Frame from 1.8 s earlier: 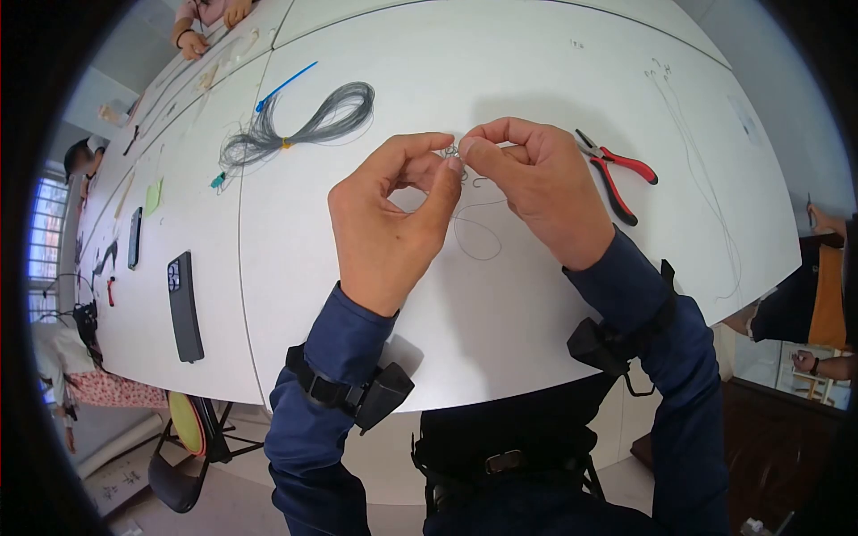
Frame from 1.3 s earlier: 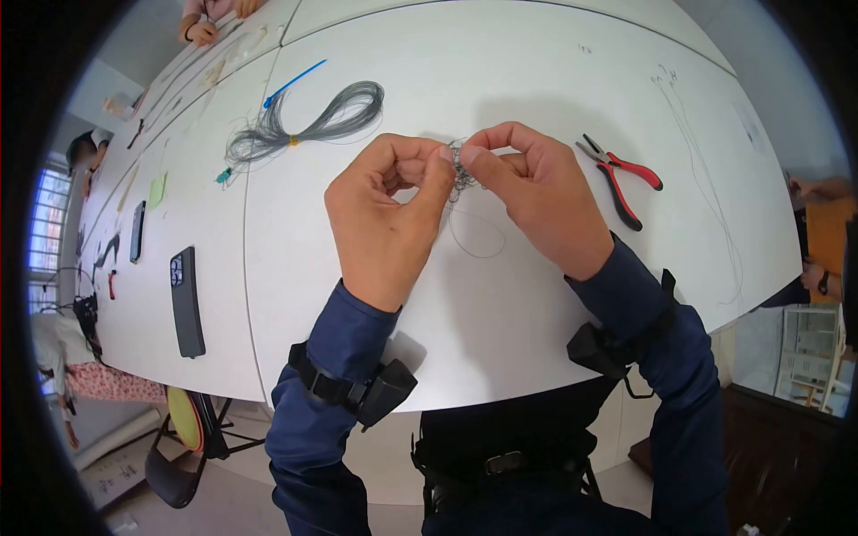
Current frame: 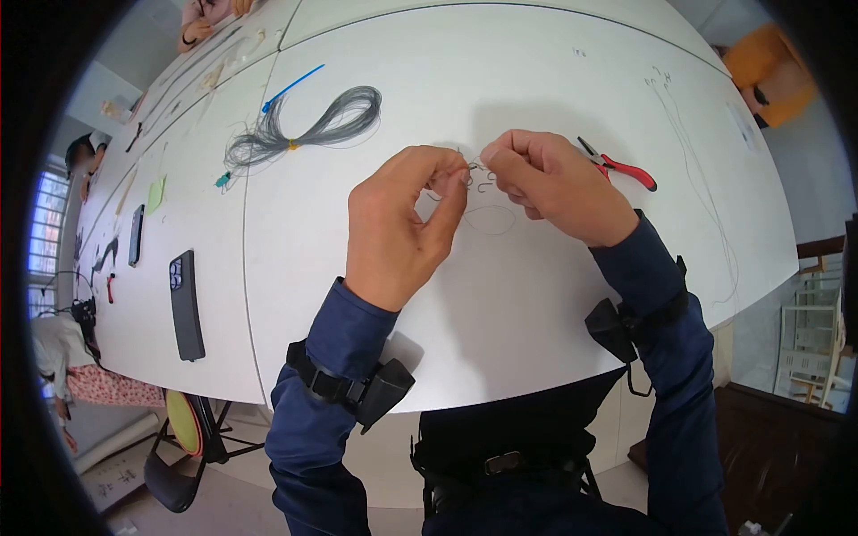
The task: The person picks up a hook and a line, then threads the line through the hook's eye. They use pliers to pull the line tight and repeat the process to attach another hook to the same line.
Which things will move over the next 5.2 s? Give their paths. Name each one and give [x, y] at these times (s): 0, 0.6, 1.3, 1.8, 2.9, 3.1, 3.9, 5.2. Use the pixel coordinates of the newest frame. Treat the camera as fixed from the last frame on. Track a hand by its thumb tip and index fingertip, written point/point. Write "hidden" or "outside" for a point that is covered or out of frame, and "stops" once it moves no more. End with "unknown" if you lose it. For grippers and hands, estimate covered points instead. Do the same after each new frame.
thin strand of fishing line: [489, 221] [461, 223] [456, 213] [450, 233] [458, 234] [463, 227] [475, 138] [482, 144]
small metal fishing hook: [471, 166] [465, 165] [447, 152] [420, 139] [426, 141] [424, 141] [446, 158] [454, 159]
left hand: [458, 178]/[454, 168] [455, 171]/[451, 163] [434, 153]/[434, 154] [407, 144]/[414, 144] [420, 148]/[421, 149] [419, 147]/[420, 148] [439, 167]/[435, 156] [443, 168]/[439, 157]
right hand: [485, 156]/[483, 177] [475, 173]/[487, 213] [458, 182]/[460, 126] [450, 183]/[448, 199] [451, 176]/[445, 180] [459, 170]/[456, 179] [467, 190]/[463, 174] [481, 198]/[478, 179]

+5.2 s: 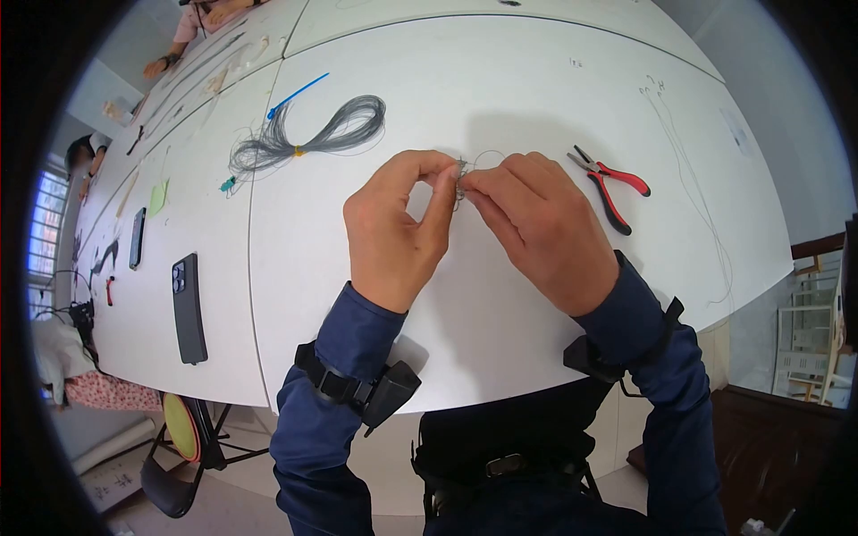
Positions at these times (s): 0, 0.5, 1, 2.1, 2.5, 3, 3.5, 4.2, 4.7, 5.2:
red and black pliers: [605, 178] [605, 178] [605, 178] [605, 178] [605, 178] [605, 178] [605, 178] [600, 167] [521, 201] [571, 168]
thin strand of fishing line: [485, 153] [500, 206] [486, 150] [492, 225] [497, 230] [468, 181] [544, 217] [540, 254] [494, 222] [504, 230]
small metal fishing hook: [459, 166] [488, 187] [467, 179] [461, 164] [465, 165] [445, 158] [419, 145] [466, 168] stops
left hand: [449, 175]/[445, 165] [473, 198]/[473, 182] [458, 183]/[451, 172] [442, 170]/[459, 171] [447, 168]/[459, 170] [428, 161]/[446, 163] [406, 148]/[426, 155] [457, 168]/[466, 174] [453, 168]/[462, 172] [458, 174]/[466, 179]
right hand: [484, 204]/[482, 185] [491, 161]/[490, 161] [477, 207]/[477, 202] [475, 169]/[468, 180] [471, 178]/[466, 189] [474, 182]/[476, 191] [601, 234]/[600, 229] [600, 180]/[607, 179] [511, 213]/[533, 204] [564, 175]/[579, 177]

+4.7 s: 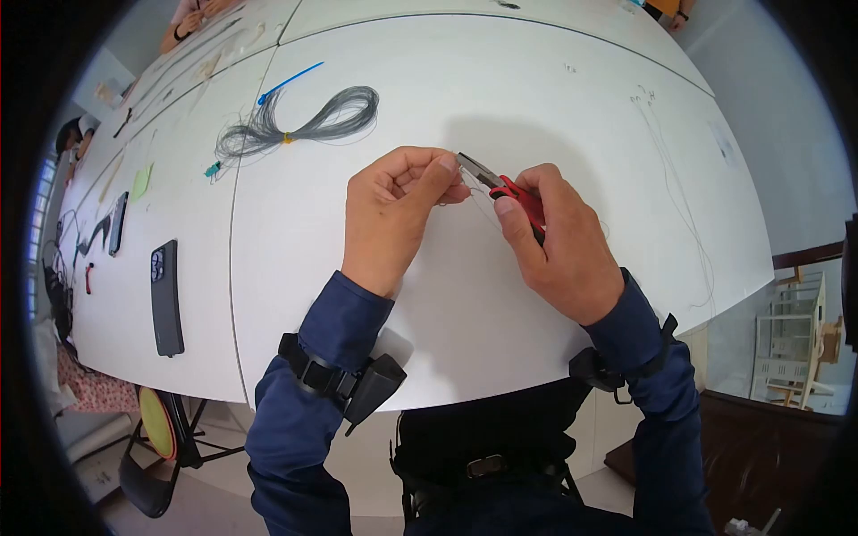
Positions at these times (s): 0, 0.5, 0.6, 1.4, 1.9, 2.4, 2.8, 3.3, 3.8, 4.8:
red and black pliers: [512, 196] [564, 166] [598, 151] [525, 218] [572, 178] [640, 177] [625, 210] [530, 190] [524, 205] [496, 135]
thin strand of fishing line: [485, 214] [495, 223] [511, 134] [567, 163] [540, 129] [589, 134] [592, 172] [606, 168] [593, 179] [599, 169]
right hand: [503, 206]/[524, 199] [557, 172]/[571, 175] [596, 157]/[600, 165] [531, 201]/[523, 240] [578, 165]/[562, 200] [649, 166]/[630, 196] [633, 213]/[618, 230] [522, 198]/[528, 202] [512, 210]/[526, 220] [480, 160]/[477, 155]

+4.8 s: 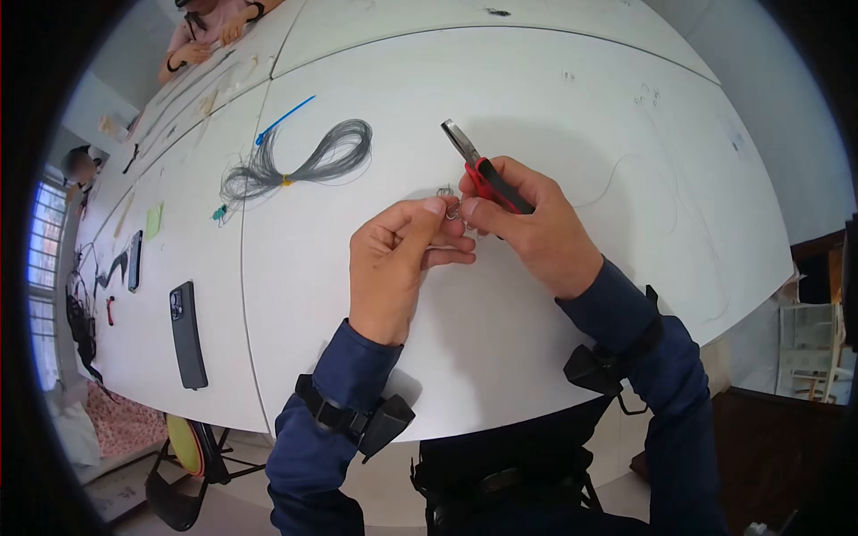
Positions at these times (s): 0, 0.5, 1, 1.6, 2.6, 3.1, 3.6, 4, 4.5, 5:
red and black pliers: [484, 174] [480, 181] [524, 170] [483, 188] [484, 185] [483, 185] [484, 182] [485, 182] [489, 184] [477, 199]
thin strand of fishing line: [597, 198] [462, 213] [503, 224] [590, 201] [582, 198] stops
small metal fishing hook: [448, 204] [459, 213] [446, 207] [444, 202] [459, 211] [458, 209] [456, 210] [457, 210] [458, 213] [466, 235]
left hand: [435, 202]/[456, 204] [446, 218]/[456, 210] [436, 212]/[446, 209] [435, 209]/[446, 201] [444, 217]/[460, 211] [443, 218]/[460, 215] [437, 215]/[456, 212] [436, 217]/[456, 214] [436, 215]/[456, 213] [442, 241]/[457, 224]
right hand: [469, 203]/[468, 194] [470, 212]/[468, 197] [524, 187]/[514, 183] [472, 219]/[472, 199] [473, 214]/[468, 200] [469, 214]/[467, 201] [471, 215]/[466, 201] [472, 215]/[467, 199] [473, 218]/[465, 203] [481, 222]/[461, 222]

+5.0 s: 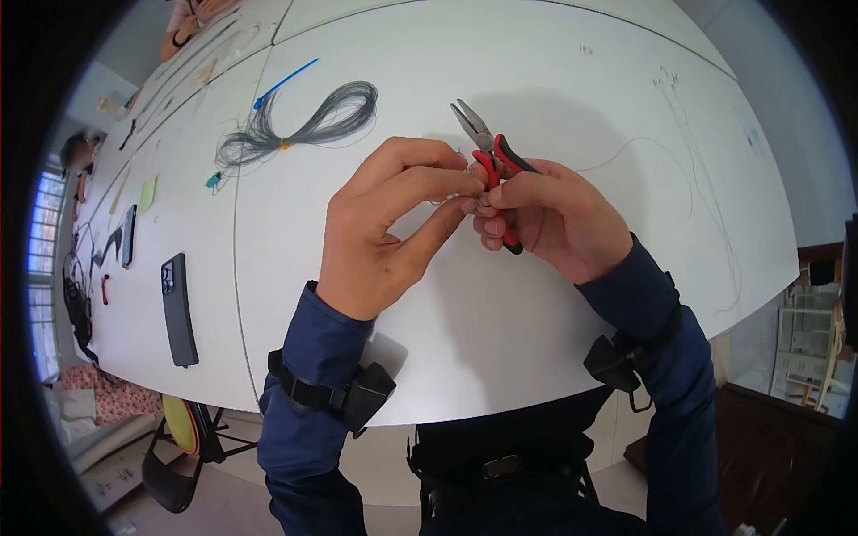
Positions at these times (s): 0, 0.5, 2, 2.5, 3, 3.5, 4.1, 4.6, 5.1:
red and black pliers: [495, 158] [507, 163] [486, 183] [486, 185] [478, 185] [477, 187] [477, 187] [475, 192] [480, 185]
thin strand of fishing line: [606, 162] [608, 151] [593, 159] stops
small metal fishing hook: [481, 198] [431, 161] [427, 159] [426, 160] [428, 156] [427, 156] [426, 156] [422, 161] [431, 155]
left hand: [453, 205]/[471, 185] [422, 169]/[416, 166] [419, 168]/[416, 164] [418, 168]/[415, 167] [416, 166]/[414, 166] [420, 166]/[415, 166] [419, 164]/[415, 167] [417, 171]/[413, 176] [424, 168]/[427, 164]
right hand: [499, 184]/[475, 184] [499, 179]/[506, 156] [482, 189]/[490, 200] [481, 191]/[490, 207] [475, 189]/[480, 203] [475, 189]/[478, 205] [472, 192]/[479, 205] [469, 199]/[478, 215] [477, 191]/[484, 208]

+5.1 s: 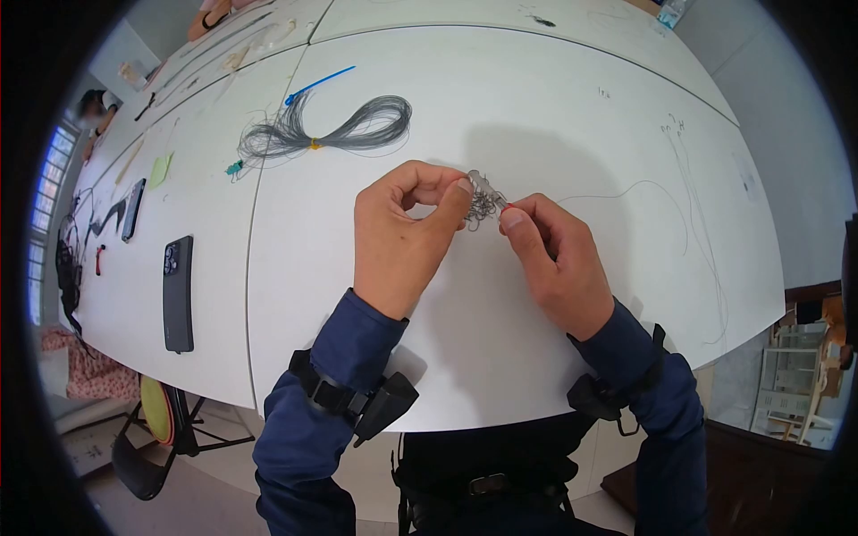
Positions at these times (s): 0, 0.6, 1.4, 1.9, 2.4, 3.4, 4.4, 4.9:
red and black pliers: [509, 210] [507, 214] [543, 183] [559, 175] [553, 180] [569, 183] [557, 180] [513, 206]
thin strand of fishing line: [610, 196] [609, 197] [624, 195] [631, 192] [631, 194] [636, 199] [634, 203] [614, 198]
small metal fishing hook: [469, 177] [466, 181] [506, 199] [512, 197] [513, 204] [517, 198] [515, 199] [472, 169]
left hand: [462, 188]/[463, 185] [457, 184]/[461, 188] [480, 203]/[494, 191] [487, 200]/[491, 194] [492, 206]/[505, 199] [507, 206]/[518, 203] [504, 202]/[512, 195] [468, 180]/[467, 178]
right hand: [508, 215]/[509, 232] [505, 220]/[508, 236] [537, 187]/[523, 201] [533, 200]/[536, 190] [531, 206]/[536, 187] [535, 205]/[544, 193] [531, 197]/[532, 193] [517, 207]/[513, 227]

